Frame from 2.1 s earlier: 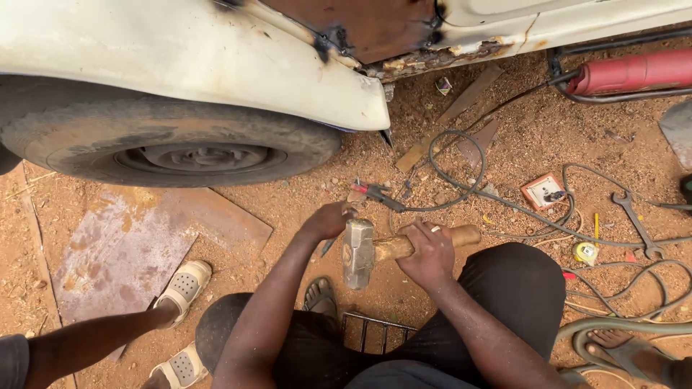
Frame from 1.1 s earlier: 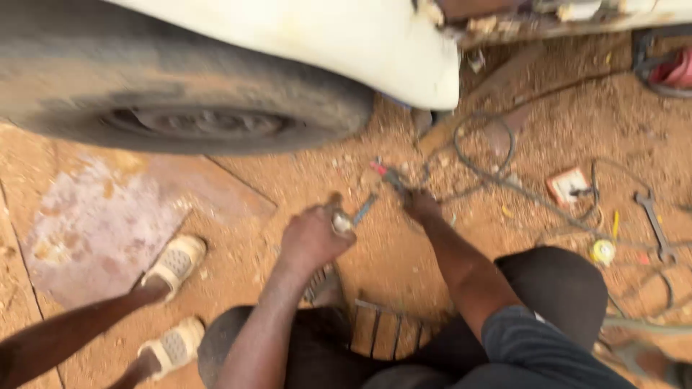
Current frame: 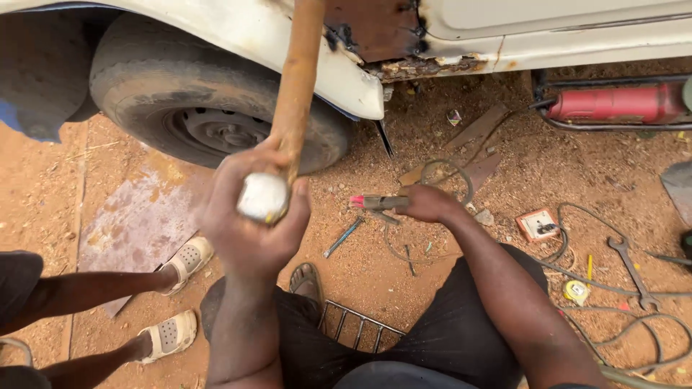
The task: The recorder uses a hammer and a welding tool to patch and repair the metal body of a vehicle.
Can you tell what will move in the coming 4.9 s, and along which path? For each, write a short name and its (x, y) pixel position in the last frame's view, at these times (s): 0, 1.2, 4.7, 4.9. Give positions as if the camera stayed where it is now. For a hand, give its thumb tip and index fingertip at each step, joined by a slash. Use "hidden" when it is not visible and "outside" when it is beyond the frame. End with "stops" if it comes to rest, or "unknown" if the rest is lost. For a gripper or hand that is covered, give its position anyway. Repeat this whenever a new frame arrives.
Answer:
wooden-handled hammer: (290, 124) (244, 197) hidden (323, 90)
red and black welding electrode holder: (383, 202) (381, 79) (392, 45) (393, 43)
left hand: (298, 177)/(280, 168) (155, 288)/(164, 278) unknown
right hand: (395, 212)/(401, 207) (370, 120)/(393, 66) (378, 98)/(406, 39) (397, 88)/(410, 37)

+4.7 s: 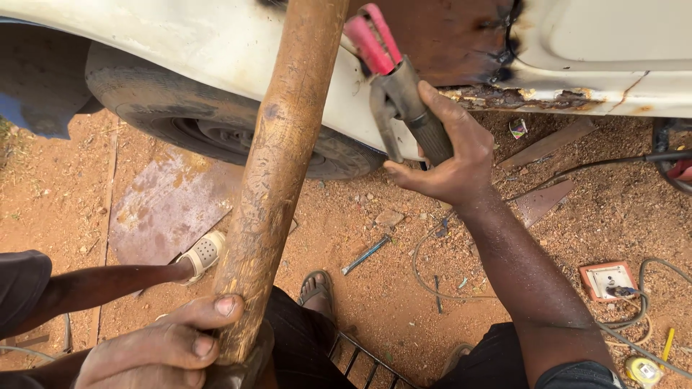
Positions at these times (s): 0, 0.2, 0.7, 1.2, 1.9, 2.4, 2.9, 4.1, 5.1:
wooden-handled hammer: hidden (270, 205) (243, 197) (267, 149) (269, 147) (266, 163) (208, 197) (257, 172) (239, 181)
red and black welding electrode holder: (404, 93) (406, 91) (405, 79) (406, 65) (400, 72) (399, 74) (405, 54) (405, 67) (407, 62)
right hand: (382, 161)/(423, 90) (404, 158)/(432, 82) (382, 144)/(428, 74) (387, 140)/(433, 59) (383, 147)/(425, 68) (380, 147)/(424, 74) (389, 143)/(438, 52) (386, 141)/(429, 67) (388, 142)/(431, 64)

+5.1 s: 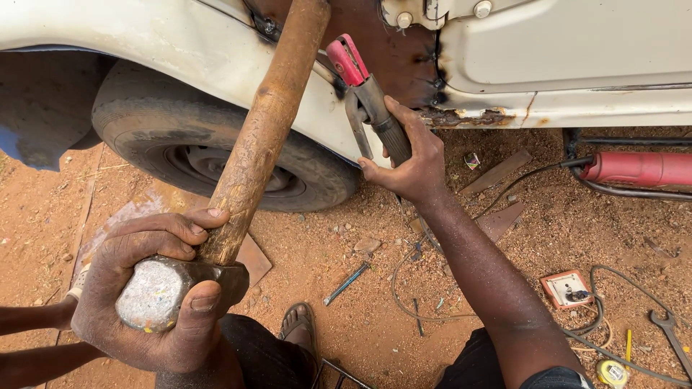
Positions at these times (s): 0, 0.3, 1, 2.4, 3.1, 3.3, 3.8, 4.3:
wooden-handled hammer: (250, 162) (252, 161) (253, 164) (256, 153) (274, 147) (284, 136) (311, 145) (300, 162)
red and black welding electrode holder: (371, 97) (366, 100) (364, 99) (411, 95) (420, 93) (422, 104) (441, 99) (440, 94)
left hand: (210, 274)/(189, 248) (215, 278)/(191, 249) (217, 280)/(192, 252) (224, 268)/(193, 240) (258, 236)/(227, 214) (278, 211)/(245, 194) (305, 223)/(278, 207) (292, 219)/(269, 211)
right hand: (361, 161)/(390, 98) (357, 161)/(385, 99) (357, 161)/(384, 99) (399, 156)/(431, 94) (412, 161)/(442, 87) (414, 167)/(445, 95) (427, 161)/(455, 99) (430, 152)/(459, 94)

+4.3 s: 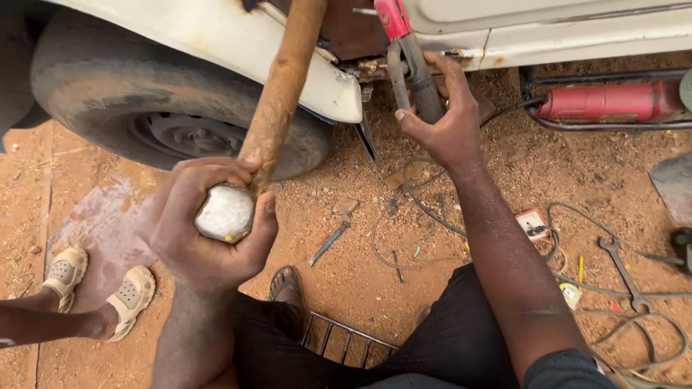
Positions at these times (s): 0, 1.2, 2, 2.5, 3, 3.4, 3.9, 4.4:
wooden-handled hammer: (270, 124) (256, 135) (307, 148) (322, 160) (324, 161) stops
red and black welding electrode holder: (411, 56) (393, 85) (434, 59) (396, 58) (373, 53) (368, 52) (383, 46) (369, 50)
left hand: (266, 186)/(240, 178) (249, 200)/(215, 196) (341, 225)/(312, 212) (343, 259)/(323, 249) (334, 262)/(313, 254) (343, 260)/(321, 256) stops
right hand: (403, 117)/(430, 56) (375, 138)/(410, 84) (409, 116)/(457, 64) (395, 131)/(421, 49) (380, 127)/(394, 50) (377, 125)/(388, 49) (381, 131)/(404, 52) (375, 123)/(390, 48)

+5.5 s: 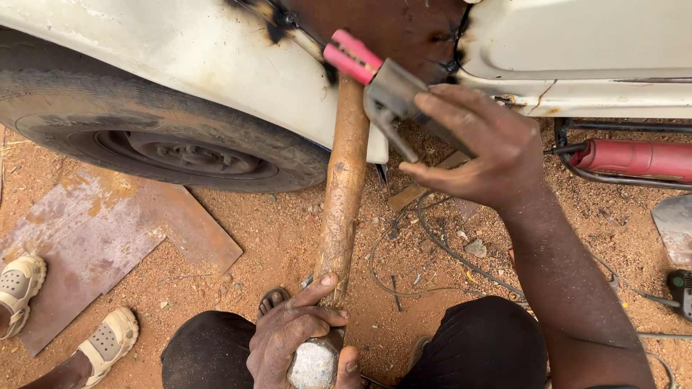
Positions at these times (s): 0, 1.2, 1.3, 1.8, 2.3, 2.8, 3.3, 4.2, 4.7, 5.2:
red and black welding electrode holder: (398, 91) (405, 92) (403, 92) (400, 95) (402, 88) (414, 98) (404, 99) (406, 99) (410, 97) (401, 101)
left hand: (351, 331)/(320, 324) (351, 336)/(317, 329) (352, 335)/(319, 328) (349, 336)/(319, 327) (348, 336)/(317, 329) (349, 337)/(318, 329) (352, 337)/(322, 329) (350, 345)/(318, 337) stops
right hand: (399, 164)/(421, 97) (400, 174)/(437, 100) (398, 176)/(435, 103) (399, 175)/(432, 104) (407, 174)/(430, 98) (410, 186)/(448, 109) (404, 179)/(436, 108) (410, 180)/(440, 104) (408, 181)/(444, 108) (403, 180)/(435, 109)

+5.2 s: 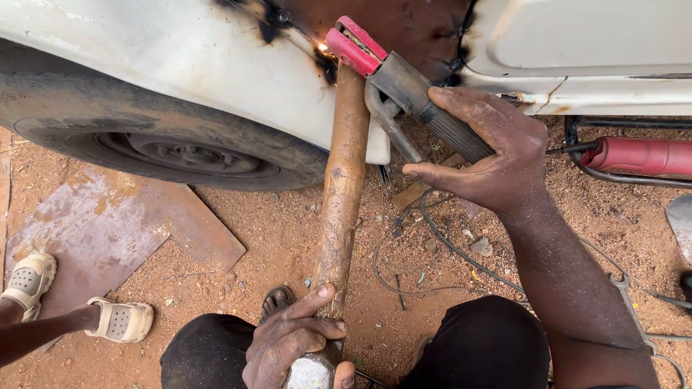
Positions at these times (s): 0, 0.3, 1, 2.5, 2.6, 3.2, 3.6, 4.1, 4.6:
red and black welding electrode holder: (401, 84) (408, 93) (397, 87) (391, 85) (391, 83) (387, 82) (395, 83) (389, 83) (395, 85)
right hand: (404, 171)/(439, 92) (405, 176)/(442, 100) (399, 172)/(433, 98) (395, 170)/(428, 94) (393, 170)/(426, 94) (390, 168)/(423, 93) (395, 174)/(434, 96) stops

